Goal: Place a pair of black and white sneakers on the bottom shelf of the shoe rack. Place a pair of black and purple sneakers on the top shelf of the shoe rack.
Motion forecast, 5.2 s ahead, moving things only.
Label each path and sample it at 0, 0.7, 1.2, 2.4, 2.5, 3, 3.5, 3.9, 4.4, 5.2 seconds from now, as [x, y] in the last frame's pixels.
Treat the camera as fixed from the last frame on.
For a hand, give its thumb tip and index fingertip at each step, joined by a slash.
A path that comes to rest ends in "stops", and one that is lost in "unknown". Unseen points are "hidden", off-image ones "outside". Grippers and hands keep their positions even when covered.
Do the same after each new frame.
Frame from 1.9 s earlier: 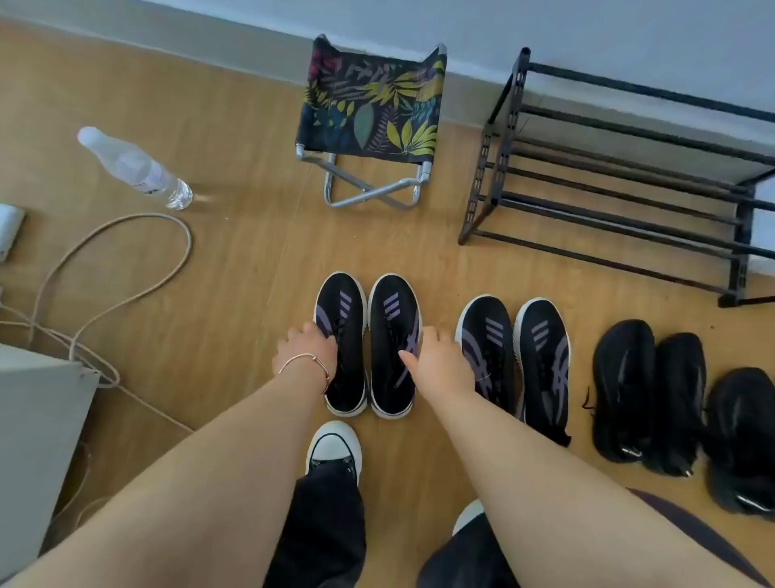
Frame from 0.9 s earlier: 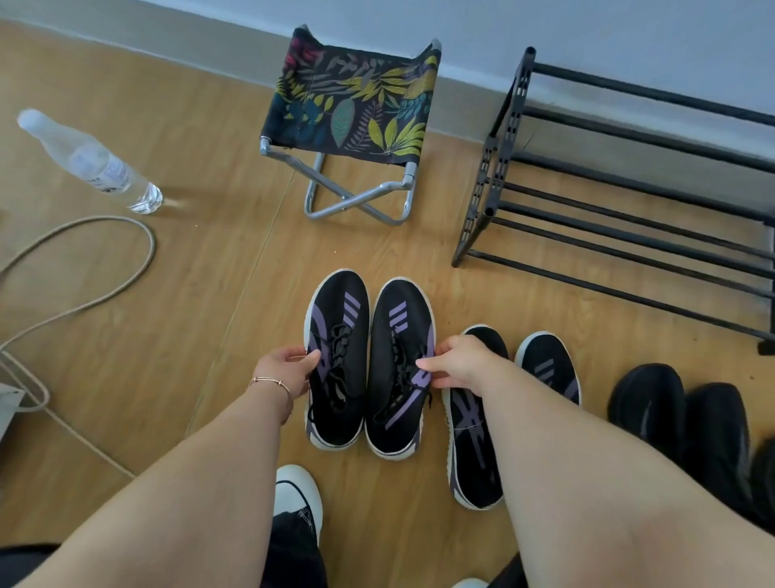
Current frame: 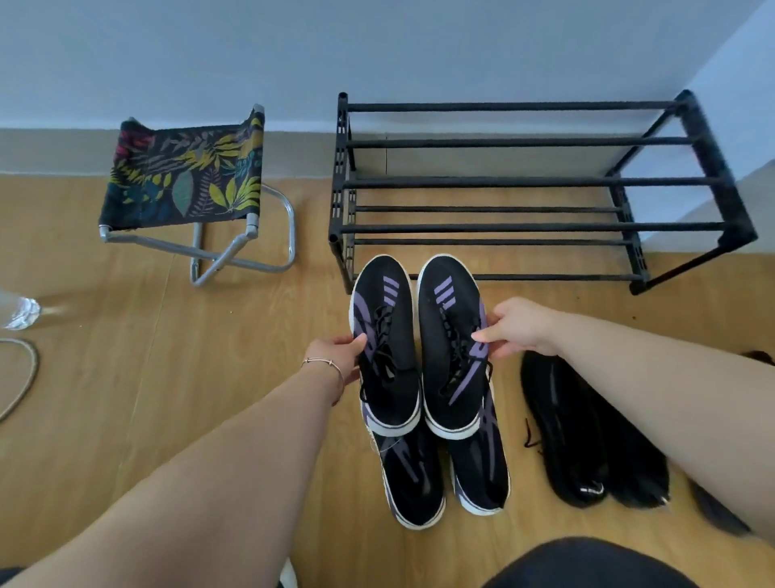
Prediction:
black and purple sneaker: [386, 344] [391, 312] [391, 308] [398, 243] [400, 239] [398, 234] [392, 212] [401, 221] stops
black and purple sneaker: [452, 346] [452, 320] [449, 314] [451, 242] [453, 238] [452, 234] [444, 214] [459, 222] stops
black sneaker with gray-purple stripes: [411, 473] [411, 473] [411, 473] [411, 473] [411, 473] [411, 473] [411, 473] [411, 473] [411, 473] [415, 431]
black sneaker with gray-purple stripes: [478, 461] [478, 461] [478, 461] [478, 461] [478, 461] [478, 461] [478, 461] [478, 461] [478, 461] [473, 420]
left hand: [364, 338]/[360, 341] [375, 309]/[360, 311] [385, 378]/[363, 349] [389, 290]/[369, 276] [389, 286]/[368, 275] [390, 309]/[369, 290] [383, 287]/[366, 265] [389, 301]/[370, 266] [404, 355]/[388, 315] [403, 431]/[368, 425]
right hand: [473, 340]/[475, 332] [469, 317]/[483, 317] [442, 393]/[461, 358] [451, 293]/[466, 267] [452, 288]/[468, 264] [447, 305]/[467, 284] [442, 285]/[455, 262] [438, 295]/[461, 262] [437, 364]/[448, 316] [462, 424]/[489, 407]

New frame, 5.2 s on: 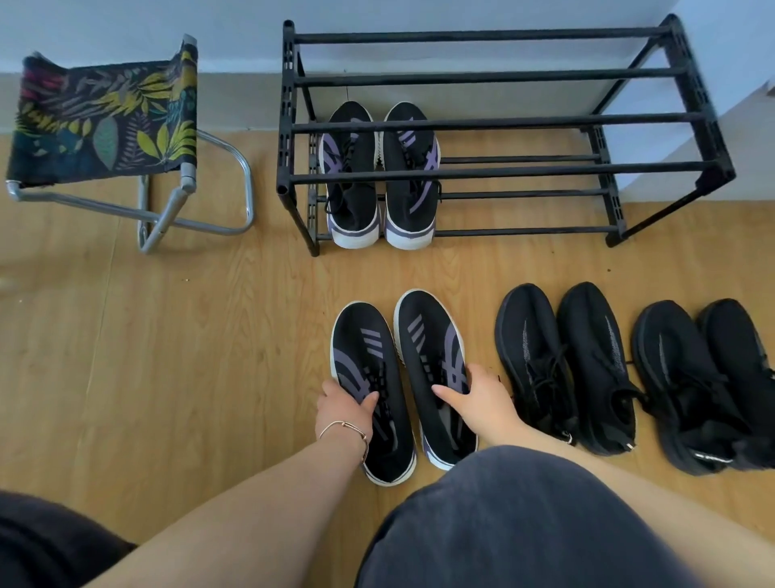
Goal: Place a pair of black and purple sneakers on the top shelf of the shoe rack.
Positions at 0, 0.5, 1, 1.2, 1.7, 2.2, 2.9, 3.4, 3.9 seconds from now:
black sneaker with gray-purple stripes: [372, 390] [369, 384] [363, 346] [349, 322] [334, 162] [342, 142] [335, 122] [321, 65] [321, 65]
black sneaker with gray-purple stripes: [435, 377] [432, 376] [447, 338] [443, 312] [439, 152] [431, 136] [431, 116] [409, 65] [408, 68]
left hand: [373, 394]/[339, 389] [358, 392]/[336, 379] [342, 359]/[325, 340] [330, 342]/[311, 322] [315, 199]/[299, 180] [323, 152]/[307, 149] [363, 228]/[319, 172] [342, 144]/[308, 105] [343, 135]/[298, 94]
right hand: [433, 384]/[462, 366] [441, 386]/[461, 372] [454, 363]/[473, 342] [451, 344]/[468, 320] [451, 202]/[471, 186] [453, 147]/[468, 149] [418, 226]/[456, 154] [404, 141]/[445, 82] [399, 134]/[439, 78]

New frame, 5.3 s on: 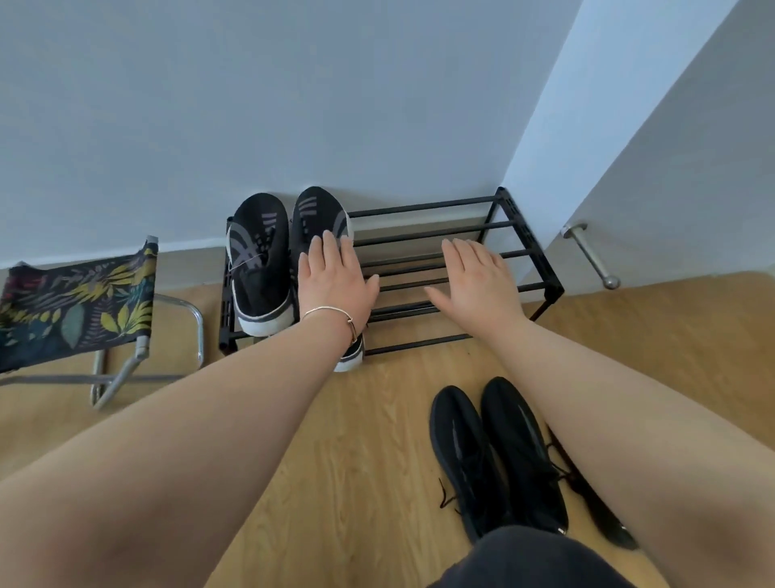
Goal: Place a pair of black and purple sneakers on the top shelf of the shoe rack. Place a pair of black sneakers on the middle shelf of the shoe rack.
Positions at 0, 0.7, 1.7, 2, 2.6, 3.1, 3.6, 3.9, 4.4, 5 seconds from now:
all-black sneaker: [467, 461] [467, 461] [462, 464] [449, 447] [422, 365] [425, 366] [423, 365] [423, 364] [420, 325] [413, 301]
all-black sneaker: [524, 455] [524, 455] [519, 457] [506, 442] [475, 358] [477, 360] [475, 358] [475, 358] [469, 319] [459, 295]
left hand: [373, 272]/[339, 234] [470, 408]/[436, 381] [463, 463]/[432, 458] [446, 445]/[421, 441] [420, 362]/[399, 358] [427, 374]/[405, 375] [449, 429]/[413, 416] [444, 420]/[415, 411] [438, 369]/[412, 361] [431, 345]/[406, 332]
right hand: [429, 288]/[450, 244] [511, 405]/[523, 365] [522, 457]/[540, 446] [512, 441]/[524, 429] [483, 359]/[495, 352] [491, 377]/[497, 378] [477, 419]/[489, 400] [477, 415]/[490, 400] [470, 364]/[481, 353] [468, 346]/[476, 326]

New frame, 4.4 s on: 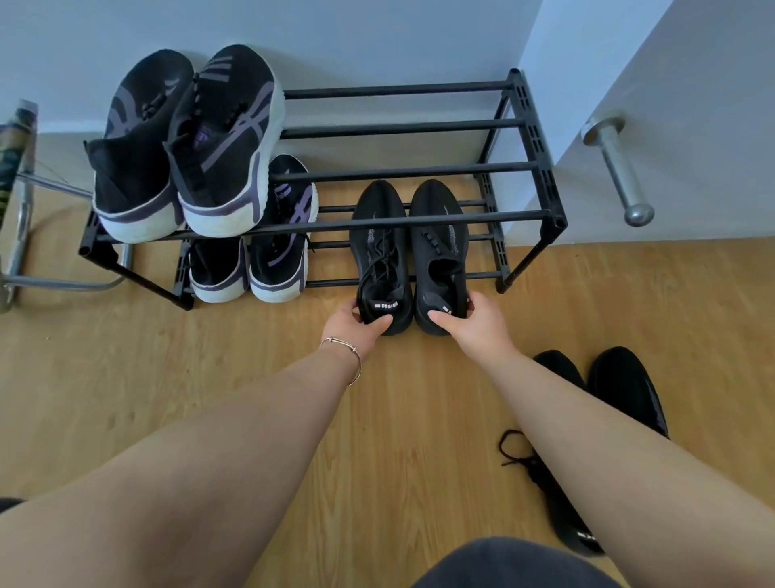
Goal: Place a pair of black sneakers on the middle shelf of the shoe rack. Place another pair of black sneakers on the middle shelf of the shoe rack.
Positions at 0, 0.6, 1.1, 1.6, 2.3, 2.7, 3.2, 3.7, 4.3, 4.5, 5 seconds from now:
all-black sneaker: [381, 257] [379, 224] [379, 216] [393, 232] stops
all-black sneaker: [438, 256] [436, 223] [432, 215] [449, 229] stops
all-black sneaker: [563, 461] [563, 461] [563, 461] [563, 461] [563, 461] [563, 461] [563, 461] [724, 502] [736, 515] [702, 509] [523, 447]
all-black sneaker: [627, 390] [627, 390] [627, 390] [627, 390] [627, 390] [627, 390] [627, 390] outside outside outside [641, 475]
left hand: [388, 313]/[363, 300] [386, 283]/[361, 264] [383, 274]/[356, 260] [391, 291]/[365, 252] [461, 340]/[440, 280] [518, 359]/[490, 303] [571, 405]/[529, 373] [552, 423]/[510, 422] [538, 416]/[513, 394] [514, 400]/[494, 378] [434, 337]/[420, 310]
right hand: [427, 312]/[447, 300] [432, 289]/[451, 266] [430, 280]/[450, 258] [434, 296]/[459, 254] [533, 393]/[570, 349] [627, 401]/[669, 363] [641, 437]/[678, 430] [634, 438]/[651, 443] [634, 460]/[649, 460] [617, 455]/[637, 450] [552, 398]/[577, 388]

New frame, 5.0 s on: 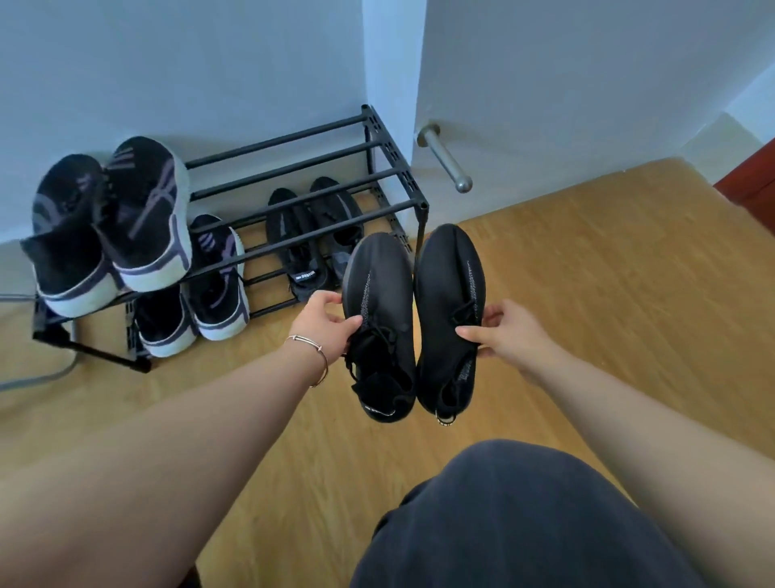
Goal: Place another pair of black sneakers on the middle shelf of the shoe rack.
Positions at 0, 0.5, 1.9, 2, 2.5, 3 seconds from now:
all-black sneaker: [379, 327] [284, 253] [266, 189] [264, 188] [255, 158] [252, 147]
all-black sneaker: [448, 321] [386, 241] [341, 222] [341, 220] [341, 197] [341, 189]
left hand: [359, 317]/[343, 300] [267, 247]/[250, 234] [298, 247]/[247, 220] [297, 245]/[251, 217] [298, 218]/[246, 193] [296, 197]/[243, 176]
right hand: [457, 332]/[477, 322] [377, 250]/[391, 239] [331, 244]/[356, 184] [326, 241]/[353, 181] [322, 206]/[354, 160] [317, 187]/[347, 145]

